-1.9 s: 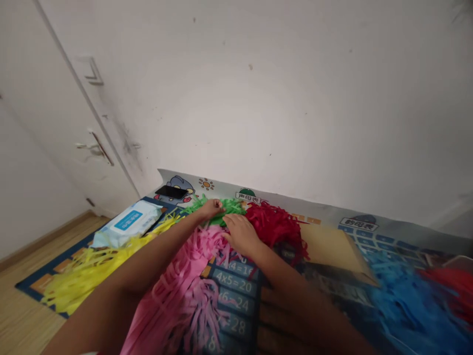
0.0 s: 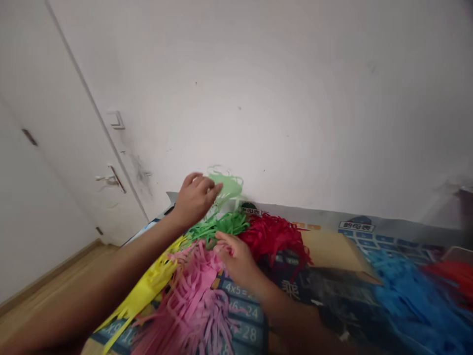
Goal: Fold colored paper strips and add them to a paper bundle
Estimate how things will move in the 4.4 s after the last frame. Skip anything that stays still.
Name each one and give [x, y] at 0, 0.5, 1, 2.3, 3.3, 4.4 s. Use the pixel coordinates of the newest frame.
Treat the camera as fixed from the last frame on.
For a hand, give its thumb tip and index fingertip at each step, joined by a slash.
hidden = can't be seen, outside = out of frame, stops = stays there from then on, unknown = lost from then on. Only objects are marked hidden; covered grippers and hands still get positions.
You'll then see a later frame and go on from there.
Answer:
green fringed paper sheet: [225, 188] [261, 293] outside [298, 340] [313, 340] [299, 330]
left hand: [216, 193]/[222, 188] [256, 321]/[271, 304] outside [283, 326]/[279, 335] [285, 331]/[286, 331] [281, 321]/[278, 327]
right hand: [218, 251]/[219, 234] [293, 273]/[261, 264] outside [317, 334]/[320, 352] [337, 330]/[333, 323] [320, 343]/[325, 352]

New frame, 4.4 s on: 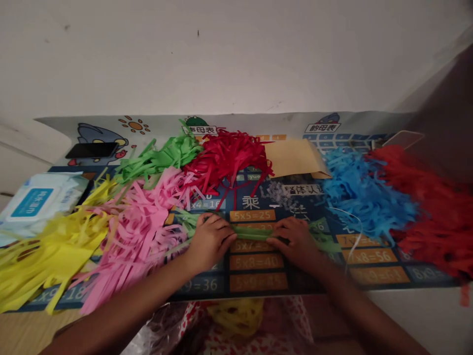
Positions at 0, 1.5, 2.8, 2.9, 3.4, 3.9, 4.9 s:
left hand: [235, 234]/[234, 237] [241, 238]/[245, 229] [236, 229]/[232, 233] [237, 228]/[232, 232] [241, 234]/[246, 234] [249, 233]/[248, 234] [246, 239]/[252, 237]
right hand: [269, 236]/[272, 239] [259, 237]/[253, 232] [274, 232]/[276, 237] [274, 232]/[276, 237] [271, 233]/[270, 235] [260, 233]/[258, 233] [269, 234]/[268, 237]

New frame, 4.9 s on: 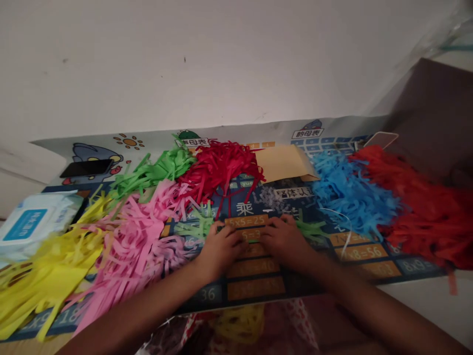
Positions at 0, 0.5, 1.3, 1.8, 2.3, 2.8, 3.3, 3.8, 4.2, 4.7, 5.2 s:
green fringed paper sheet: [252, 236] [251, 244] [253, 274] [208, 269] [251, 267] [238, 273] [252, 267] [220, 264] [238, 288] [247, 298] [227, 354]
white string: [347, 243] [347, 243] [347, 243] [347, 243] [347, 243] [347, 243] [347, 243] [347, 243] [347, 243] [342, 247] [251, 296]
left hand: [241, 245]/[248, 243] [245, 246]/[251, 244] [251, 266]/[258, 266] [204, 227]/[205, 235] [246, 255]/[250, 254] [247, 268]/[250, 268] [254, 270]/[253, 267] [255, 272]/[258, 274] [258, 278]/[259, 283] [257, 276]/[256, 274] [235, 324]/[230, 307]
right hand: [263, 239]/[263, 242] [256, 246]/[254, 247] [251, 263]/[252, 265] [305, 200]/[300, 199] [260, 255]/[256, 263] [257, 266]/[251, 264] [260, 265]/[260, 274] [262, 269]/[261, 275] [319, 222]/[316, 220] [344, 207]/[340, 210] [250, 320]/[253, 326]

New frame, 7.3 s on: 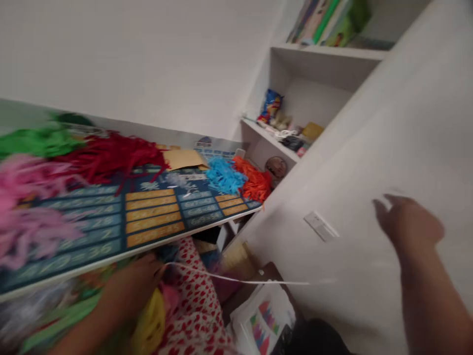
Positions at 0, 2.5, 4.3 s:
green fringed paper sheet: [63, 318] [138, 325] [106, 334]
multicolored paper tassel bundle: [152, 318] [165, 274] [139, 289]
left hand: [164, 265]/[162, 277] outside unknown

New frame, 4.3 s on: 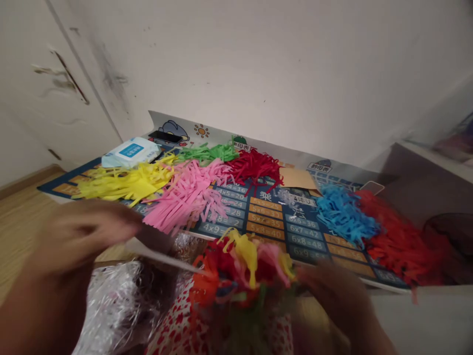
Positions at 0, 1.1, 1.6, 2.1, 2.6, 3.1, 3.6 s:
green fringed paper sheet: [248, 320] [260, 307] [257, 308] [257, 310] [257, 312] [258, 314] hidden
multicolored paper tassel bundle: [244, 278] [239, 287] [239, 286] [222, 281] [227, 299] [216, 321] [217, 325]
white string: [170, 260] [214, 266] [239, 278] [242, 296] [249, 314] [261, 297] [262, 291]
left hand: [157, 214]/[155, 212] [200, 256]/[185, 262] [222, 269]/[216, 280] unknown
right hand: [300, 282]/[289, 276] [279, 287]/[277, 292] [275, 283]/[280, 301] [242, 294]/[241, 307] [253, 305]/[253, 325] [266, 287]/[266, 307] [269, 285]/[270, 309]

